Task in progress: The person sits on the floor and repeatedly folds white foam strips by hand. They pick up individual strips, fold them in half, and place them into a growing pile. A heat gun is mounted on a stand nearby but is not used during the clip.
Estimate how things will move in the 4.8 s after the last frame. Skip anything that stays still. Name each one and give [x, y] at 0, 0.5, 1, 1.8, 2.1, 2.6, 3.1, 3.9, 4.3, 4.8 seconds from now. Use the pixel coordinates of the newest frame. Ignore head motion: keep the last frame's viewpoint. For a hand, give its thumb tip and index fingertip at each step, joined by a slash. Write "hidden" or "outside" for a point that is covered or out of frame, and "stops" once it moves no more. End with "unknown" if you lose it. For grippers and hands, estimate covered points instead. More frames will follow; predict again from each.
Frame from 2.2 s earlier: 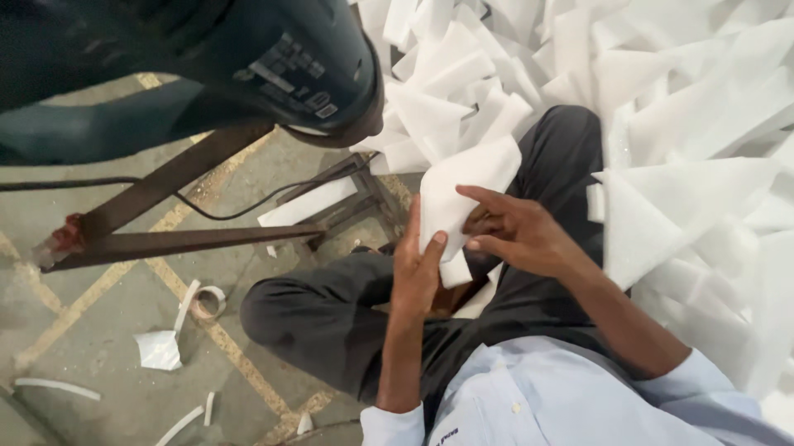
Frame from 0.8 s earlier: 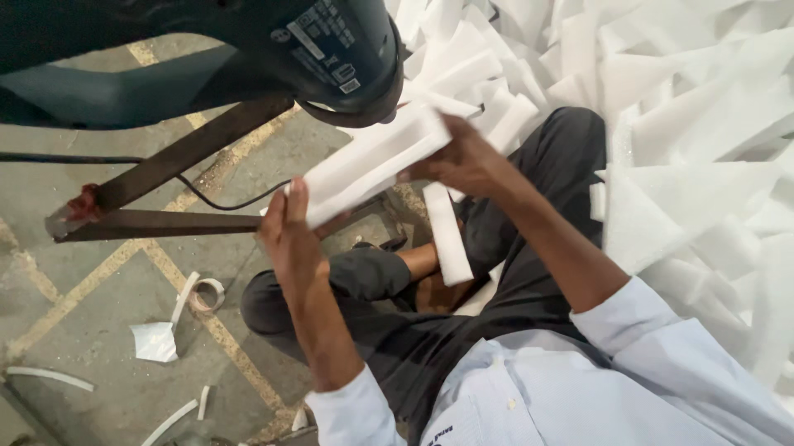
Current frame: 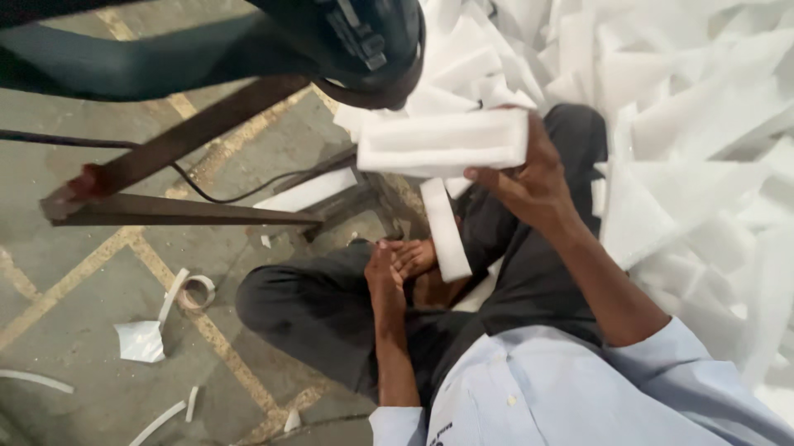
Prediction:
white foam corner piece: [443, 142] [505, 229] hidden hidden hidden hidden hidden hidden hidden hidden
white foam corner piece: hidden hidden hidden [456, 186] [464, 204] [475, 214] [464, 209] [457, 186] [429, 119] [432, 116]
left hand: [381, 240]/[401, 241] [407, 236]/[413, 242] [411, 236]/[414, 241] [399, 240]/[398, 219] [430, 248]/[423, 216] [448, 255]/[426, 217] [471, 266]/[413, 211] [387, 250]/[399, 180] [335, 170]/[361, 106] [366, 145]/[378, 95]
right hand: [467, 173]/[489, 118] [510, 223]/[497, 162] unknown

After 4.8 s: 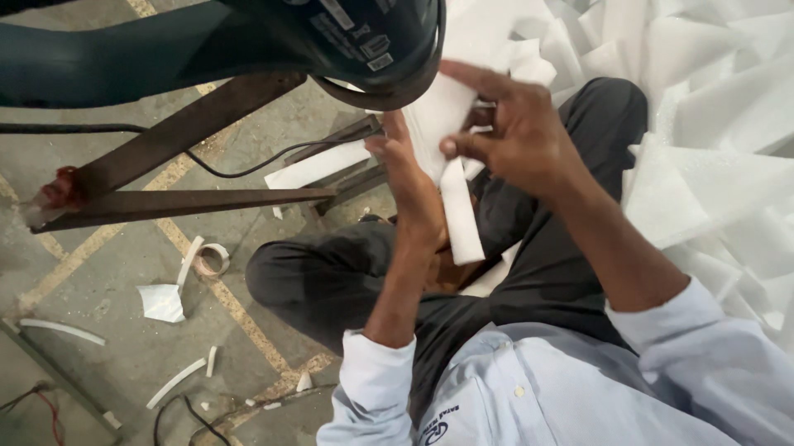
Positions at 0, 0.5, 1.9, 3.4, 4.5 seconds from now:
white foam corner piece: [440, 111] [489, 166] [464, 183] [466, 220] [478, 210]
left hand: [367, 145]/[384, 83] [450, 199]/[442, 154] [396, 155]/[402, 166] [422, 222]/[419, 203] [472, 260]/[431, 215]
right hand: [439, 147]/[444, 66] [479, 221]/[478, 158] [531, 215]/[533, 160] [495, 248]/[493, 220] [494, 274]/[483, 212]

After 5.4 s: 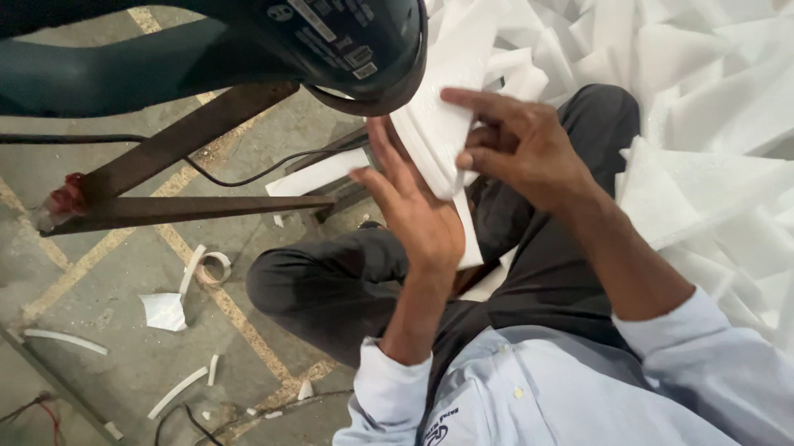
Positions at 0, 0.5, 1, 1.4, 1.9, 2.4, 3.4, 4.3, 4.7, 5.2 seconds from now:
white foam corner piece: [444, 111] [467, 102] [485, 172] [497, 215] [482, 109] [461, 151] hidden hidden hidden hidden
white foam corner piece: hidden hidden hidden hidden hidden hidden hidden [644, 218] [630, 203] [437, 229]
left hand: [349, 176]/[376, 109] [400, 164]/[417, 109] [476, 214]/[446, 173] [432, 218]/[451, 203] [347, 119]/[410, 102] [379, 154]/[394, 152] [376, 242]/[391, 234] [622, 267]/[589, 212] [611, 215]/[597, 196] [442, 256]/[416, 231]
right hand: [458, 162]/[452, 93] [460, 171]/[462, 110] [490, 218]/[483, 164] [543, 221]/[542, 146] [514, 134]/[563, 47] [510, 165]/[526, 123] [663, 100]/[709, 58] [716, 203]/[758, 190] outside [757, 187]/outside

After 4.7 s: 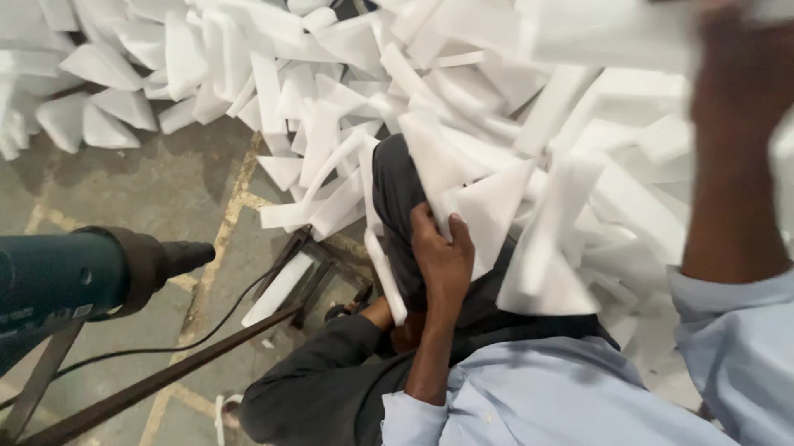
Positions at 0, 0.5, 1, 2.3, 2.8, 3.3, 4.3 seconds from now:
white foam corner piece: [465, 192] [361, 285] [341, 334] [299, 285] [304, 293] [292, 278] [288, 234]
left hand: [454, 212]/[439, 201] [374, 306]/[348, 295] [325, 356]/[325, 335] [307, 324]/[264, 294] [287, 337]/[273, 296] [234, 364]/[245, 283] [258, 286]/[273, 236]
right hand: [634, 58]/[658, 45] [508, 146]/[511, 56] [517, 238]/[472, 196] [328, 313]/[300, 281] [336, 324]/[305, 279] [330, 299]/[297, 253] [300, 271]/[282, 228]

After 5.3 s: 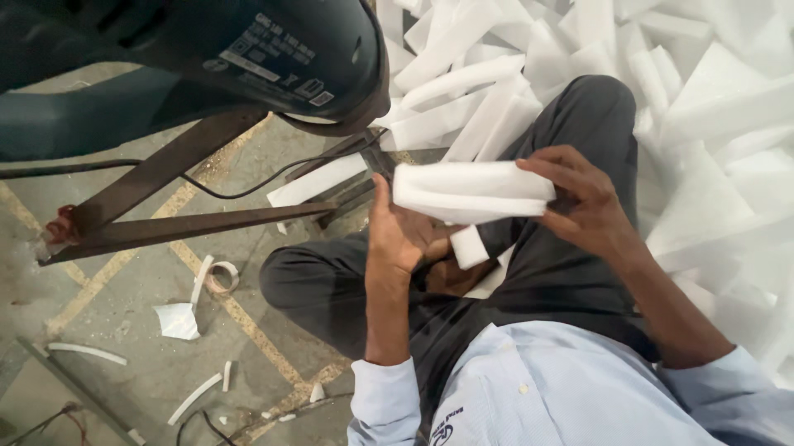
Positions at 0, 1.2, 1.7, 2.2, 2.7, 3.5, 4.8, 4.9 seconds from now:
white foam corner piece: [471, 192] [465, 202] [470, 225] [465, 225] [462, 216] [462, 207] [437, 118] [445, 121]
left hand: [373, 178]/[431, 169] [443, 214]/[438, 192] [425, 215]/[438, 197] [425, 242]/[422, 211] [466, 256]/[427, 207] [449, 244]/[419, 201] [379, 165]/[391, 117] [390, 172]/[404, 126]
right hand: [531, 208]/[519, 162] [510, 244]/[515, 206] [504, 225]/[494, 212] [494, 242]/[486, 225] [491, 238]/[482, 218] [483, 238]/[474, 215] [441, 153]/[436, 122] [451, 165]/[446, 136]

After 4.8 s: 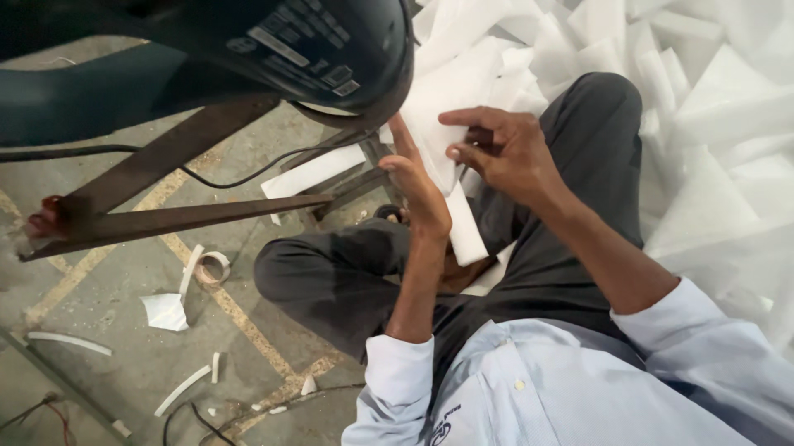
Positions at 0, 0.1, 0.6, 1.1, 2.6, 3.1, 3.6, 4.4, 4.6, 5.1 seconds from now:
white foam corner piece: [444, 111] [452, 115] [482, 220] [473, 143] hidden hidden hidden hidden hidden hidden
white triangular foam piece: [705, 217] [705, 217] [705, 217] [705, 217] [705, 217] [705, 217] [628, 222] [501, 230] [515, 272] [530, 189]
left hand: [382, 161]/[395, 109] [394, 169]/[408, 119] [435, 225]/[444, 202] [327, 163]/[404, 159] [382, 242]/[407, 245] [414, 246]/[424, 249] [472, 253]/[483, 252] [431, 236]/[425, 212] [450, 237]/[444, 207] [501, 236]/[472, 186]
right hand: [448, 149]/[443, 116] [457, 161]/[452, 131] [529, 223]/[528, 160] [506, 185]/[525, 126] unknown

